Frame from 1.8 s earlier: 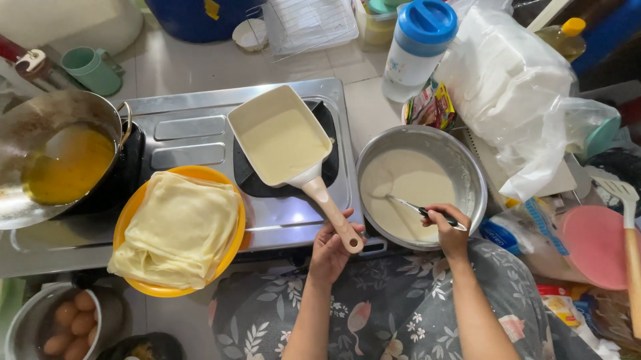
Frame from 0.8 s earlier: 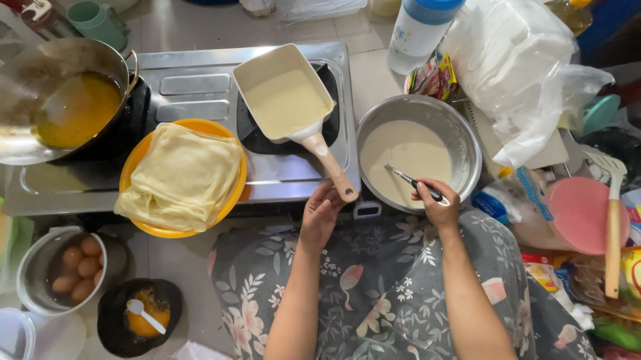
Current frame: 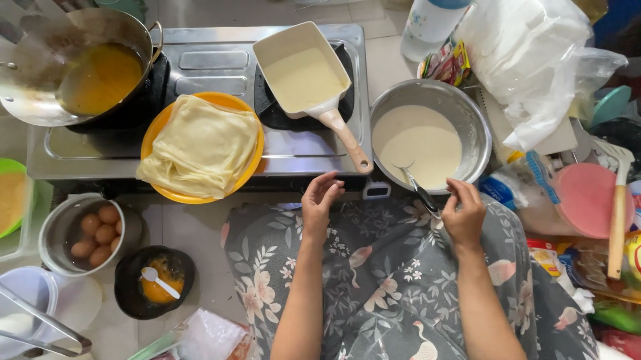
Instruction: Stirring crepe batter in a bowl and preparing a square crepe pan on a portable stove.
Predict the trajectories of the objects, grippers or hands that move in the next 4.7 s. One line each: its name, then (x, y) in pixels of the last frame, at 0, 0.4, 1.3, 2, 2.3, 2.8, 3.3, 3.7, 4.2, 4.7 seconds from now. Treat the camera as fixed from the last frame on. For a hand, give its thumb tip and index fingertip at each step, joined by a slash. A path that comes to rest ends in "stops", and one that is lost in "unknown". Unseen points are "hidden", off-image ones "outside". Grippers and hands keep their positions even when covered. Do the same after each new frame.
metal ladle with black handle: (417, 187) (417, 187) (417, 187) (417, 187) (417, 187) (417, 187) (417, 187) (417, 187) (405, 176) (412, 172)
pale square cooked crepe: (203, 145) (203, 145) (200, 131) (198, 128) (197, 128) (199, 134) (199, 135) (201, 140) stops
left hand: (336, 186)/(333, 172) (257, 187)/(250, 179) (226, 171)/(224, 171) (228, 160)/(219, 149) (224, 162)/(215, 154) (243, 171)/(233, 174) (251, 169)/(233, 165) (289, 175)/(285, 166) (358, 192)/(359, 189) (342, 168)/(346, 158)
right hand: (456, 196)/(446, 178) (334, 223)/(324, 221) (253, 155)/(252, 152) (243, 139)/(235, 134) (245, 137)/(241, 134) (254, 156)/(255, 153) (261, 156)/(251, 138) (307, 152)/(286, 145) (412, 186)/(421, 175) (425, 189)/(433, 178)

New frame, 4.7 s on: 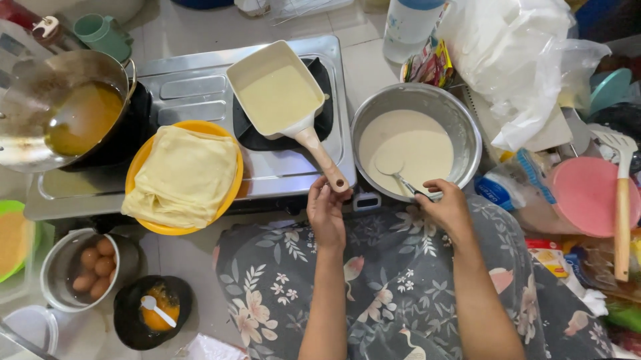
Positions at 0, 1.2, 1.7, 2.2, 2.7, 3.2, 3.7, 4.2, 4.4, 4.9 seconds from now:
metal ladle with black handle: (403, 180) (435, 145) (412, 160) (440, 142) (407, 154) (422, 142) (424, 162) (402, 160) (401, 158) (406, 158)
left hand: (324, 187)/(328, 175) (335, 195)/(330, 176) (335, 196)/(329, 177) (333, 196)/(327, 177) (335, 196)/(327, 177) (337, 197)/(327, 177) stops
right hand: (417, 197)/(425, 185) (438, 161)/(439, 156) (431, 166)/(428, 166) (443, 157)/(443, 154) (419, 161)/(417, 157) (431, 160)/(429, 157) (445, 164)/(437, 171) (407, 169)/(408, 164) (407, 168)/(409, 163) (415, 164)/(412, 162)

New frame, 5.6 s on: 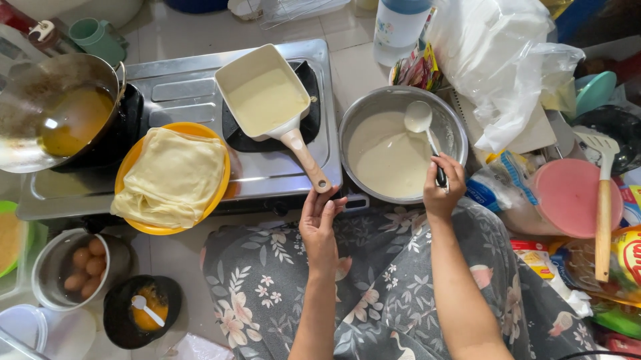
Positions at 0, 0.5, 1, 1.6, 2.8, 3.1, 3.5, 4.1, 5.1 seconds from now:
metal ladle with black handle: (431, 140) (415, 176) (388, 169) (388, 170) (389, 169) (390, 169) (391, 169) (396, 152) (397, 161)
right hand: (433, 162)/(431, 158) (439, 172)/(432, 177) (396, 177)/(398, 171) (396, 177)/(398, 171) (394, 176)/(397, 170) (393, 177)/(396, 170) (396, 176)/(398, 169) (415, 169)/(410, 167) (408, 168)/(406, 165)

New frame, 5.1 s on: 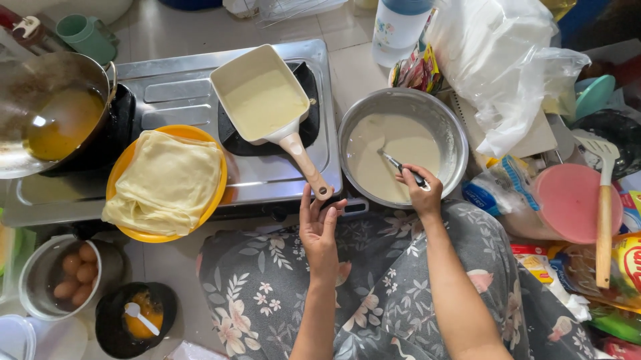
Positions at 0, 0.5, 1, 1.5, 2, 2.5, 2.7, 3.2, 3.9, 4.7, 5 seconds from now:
metal ladle with black handle: (395, 163) (391, 152) (422, 155) (392, 167) (392, 166) (392, 167) (390, 166) (389, 164) (390, 162) (415, 154) (392, 166)
left hand: (334, 210)/(305, 182) (332, 211)/(306, 184) (331, 209)/(306, 183) (331, 209)/(306, 184) (327, 206)/(305, 183) (321, 177)/(310, 170) (315, 179)/(308, 170) (296, 201)/(295, 184) (298, 204)/(296, 189) (312, 197)/(296, 178) (296, 201)/(296, 180)
right hand: (406, 170)/(404, 167) (415, 171)/(412, 170) (438, 169)/(433, 166) (415, 172)/(410, 171) (414, 170)/(409, 169) (407, 171)/(405, 167) (406, 172)/(404, 167) (404, 172)/(402, 167) (408, 171)/(403, 168) (423, 171)/(420, 167) (410, 175)/(403, 174)

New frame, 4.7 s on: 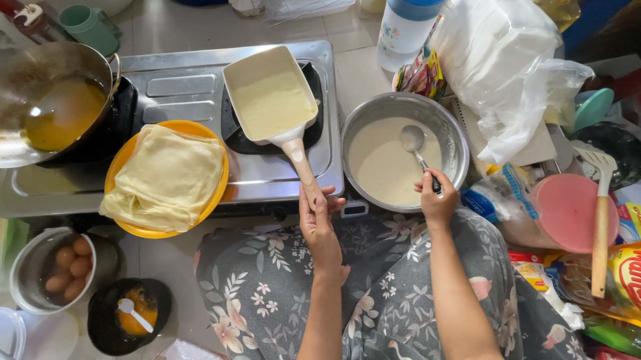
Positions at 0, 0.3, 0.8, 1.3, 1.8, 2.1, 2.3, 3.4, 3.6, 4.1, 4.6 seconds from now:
metal ladle with black handle: (420, 157) (396, 168) (395, 169) (395, 168) (394, 168) (394, 169) (391, 163) (399, 166) (394, 169) (394, 160) (417, 160)
left hand: (319, 197)/(302, 177) (301, 201)/(301, 180) (312, 197)/(308, 181) (335, 206)/(314, 185) (337, 204)/(317, 185) (338, 203)/(317, 185) (336, 204)/(316, 186) (340, 206)/(320, 187) stops
right hand: (427, 175)/(424, 171) (413, 178)/(407, 177) (412, 178)/(406, 176) (412, 177)/(407, 176) (411, 177)/(406, 175) (413, 177)/(407, 175) (413, 178)/(407, 176) (413, 177)/(409, 176) (413, 178)/(407, 177) (414, 178)/(408, 175) (427, 176)/(423, 172)

